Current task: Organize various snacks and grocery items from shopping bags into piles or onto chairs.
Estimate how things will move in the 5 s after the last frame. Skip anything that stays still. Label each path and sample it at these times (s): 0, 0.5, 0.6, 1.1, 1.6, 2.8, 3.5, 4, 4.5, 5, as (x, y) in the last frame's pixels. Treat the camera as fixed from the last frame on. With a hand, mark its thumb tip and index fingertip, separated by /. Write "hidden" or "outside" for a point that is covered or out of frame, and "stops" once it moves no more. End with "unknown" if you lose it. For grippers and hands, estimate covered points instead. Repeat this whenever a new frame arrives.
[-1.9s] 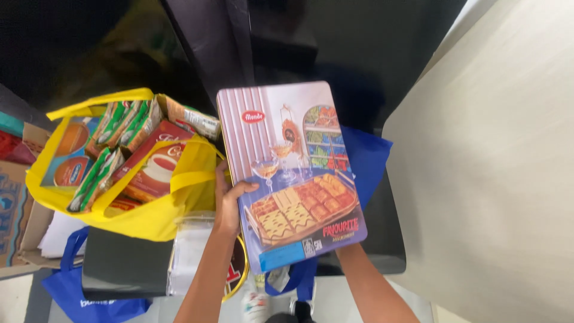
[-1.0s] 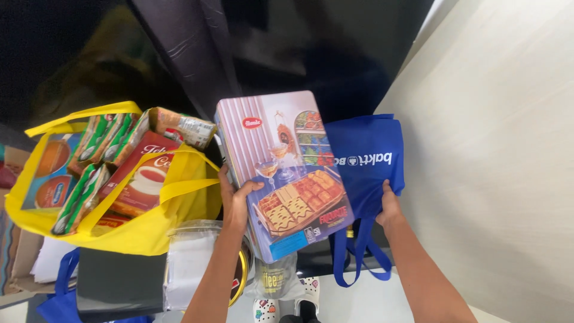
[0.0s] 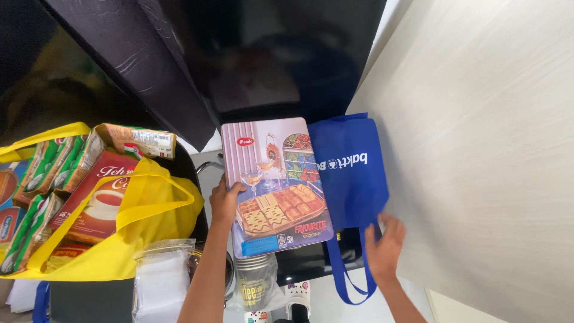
rectangular Monde biscuit tin: (275, 186) (291, 189) stops
blue bakti BCA tote bag: (350, 172) (352, 169) (354, 170) (364, 175) (364, 175) (362, 199) (363, 222) (362, 223) (362, 217) (366, 223)
orange syrup bottle: hidden hidden hidden (362, 233) (384, 201) (443, 155) (341, 137) (340, 140) (347, 147) (347, 147)
left hand: (241, 186)/(231, 169) (268, 198)/(233, 168) (296, 213)/(282, 182) (327, 241)/(341, 212) (352, 241)/(341, 208) (356, 226)/(347, 231) (334, 248)/(323, 249) (326, 245)/(314, 208) (330, 240)/(345, 206) (331, 246)/(329, 204)
right hand: (371, 226)/(381, 216) (330, 231)/(341, 225) (327, 232)/(342, 223) (370, 220)/(360, 230) (363, 191)/(376, 208) (483, 111)/(496, 136) (347, 116)/(356, 119) (341, 116)/(352, 121) (341, 127)/(369, 106) (369, 251)/(363, 245)

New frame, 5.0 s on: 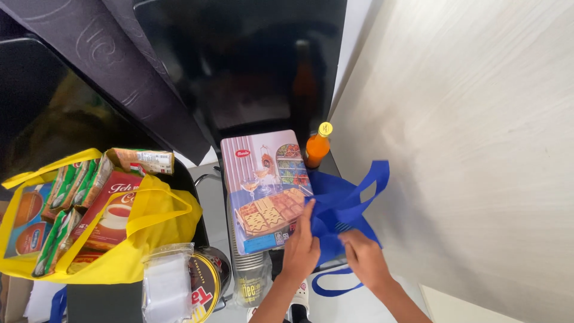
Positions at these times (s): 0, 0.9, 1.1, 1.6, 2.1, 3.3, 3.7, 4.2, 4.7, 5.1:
blue bakti BCA tote bag: (341, 215) (356, 227) (364, 219) (366, 213) (323, 213) (166, 188) (172, 192) (139, 180) (150, 240) (123, 224)
short sleeve of paper cups: (344, 228) (368, 227) (372, 226) (384, 216) (382, 219) (336, 208) (332, 209) (332, 224) stops
left hand: (312, 239)/(307, 201) (330, 254)/(340, 216) (313, 241)/(326, 215) (310, 247)/(313, 228) (264, 206)/(290, 206) (124, 209)/(137, 190) (112, 215)/(124, 188) (101, 181)/(75, 176) (75, 306)/outside outside
right hand: (348, 242)/(342, 237) (353, 242)/(360, 227) (365, 234)/(378, 215) (376, 214)/(406, 204) (391, 204)/(382, 209) (338, 227)/(350, 216) (325, 229)/(351, 211) (331, 214)/(347, 198) (172, 167)/(188, 129) (250, 157)/(273, 149)

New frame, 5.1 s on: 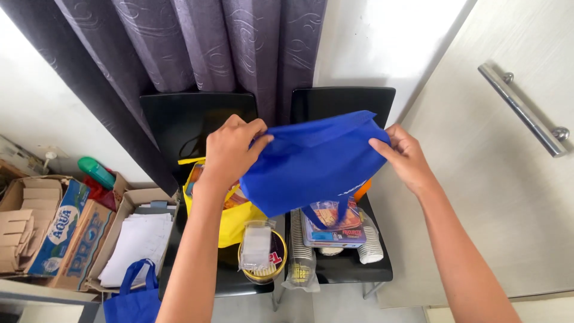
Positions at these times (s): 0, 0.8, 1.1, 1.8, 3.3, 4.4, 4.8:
blue bakti BCA tote bag: (312, 163) (346, 180) (318, 170) (313, 185) (142, 304) outside outside
left hand: (273, 139)/(265, 134) (304, 143)/(298, 161) (271, 143)/(285, 147) (260, 237)/(259, 230) (44, 300)/(41, 296) outside outside
right hand: (373, 142)/(379, 143) (380, 201)/(404, 192) (330, 215)/(331, 224) (355, 176)/(351, 164) (194, 280)/(197, 267) (172, 300)/(173, 293) (175, 321)/(171, 303)

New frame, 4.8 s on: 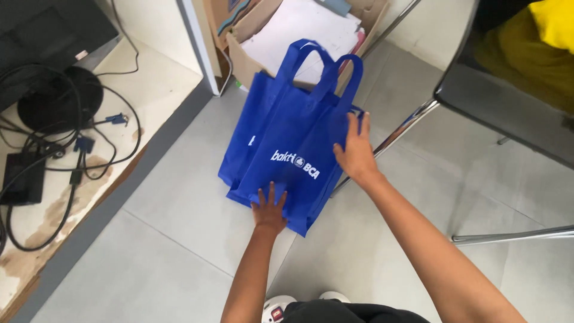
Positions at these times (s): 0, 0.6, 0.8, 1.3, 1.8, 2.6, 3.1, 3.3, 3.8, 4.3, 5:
blue bakti BCA tote bag: (294, 154) (340, 117) stops
left hand: (287, 222)/(285, 190) (442, 47)/(405, 65) unknown
right hand: (336, 146)/(353, 112) outside unknown

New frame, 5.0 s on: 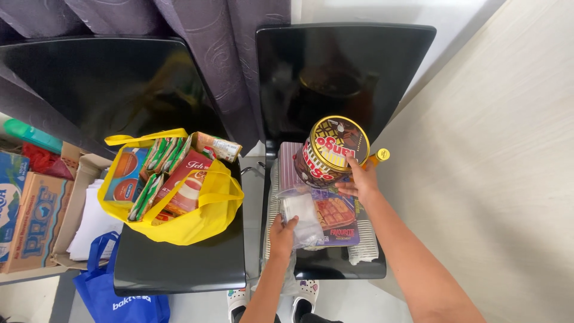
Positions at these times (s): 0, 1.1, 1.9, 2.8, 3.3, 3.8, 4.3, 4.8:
orange syrup bottle: (372, 161) (372, 161) (364, 165) (360, 167) stops
round Tango wafer tin: (332, 151) (334, 151) (342, 138) (335, 144) stops
left hand: (296, 218)/(293, 211) (305, 216)/(288, 206) (329, 162)/(346, 137) (326, 168)/(323, 158) (230, 207)/(226, 213) (158, 246)/(154, 227) (153, 257)/(152, 242) (135, 226)/(131, 214)
right hand: (349, 154)/(357, 160) (349, 159)/(376, 170) (376, 162)/(384, 150) (380, 158)/(401, 134) (383, 156)/(395, 142) (206, 183)/(204, 177) (155, 220)/(165, 185) (164, 200)/(186, 178)

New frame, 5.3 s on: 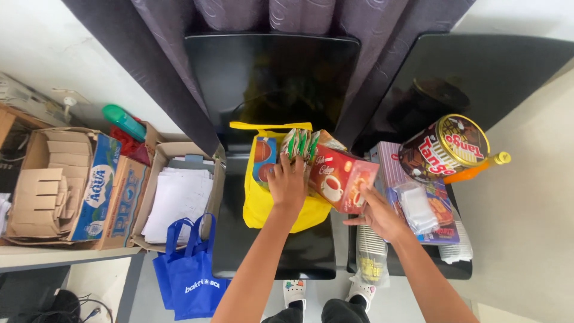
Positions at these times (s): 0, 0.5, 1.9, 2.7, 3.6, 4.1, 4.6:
red Teh Celup tea box: (343, 179) (367, 238) (372, 236) (300, 291) (264, 258) (249, 244) (249, 244)
strip of coffee sachets: (300, 148) (307, 143) (303, 131) (203, 261) (252, 247) (299, 241) (302, 243)
left hand: (303, 180)/(298, 153) (303, 173)/(308, 144) (298, 156)/(276, 129) (186, 276)/(169, 265) (232, 250)/(229, 238) (294, 245)/(288, 245) (296, 264)/(287, 266)
right hand: (361, 186)/(350, 186) (393, 249)/(381, 239) (388, 246)/(380, 235) (314, 322)/(310, 289) (283, 245)/(286, 239) (320, 255)/(330, 238) (315, 265)/(317, 247)

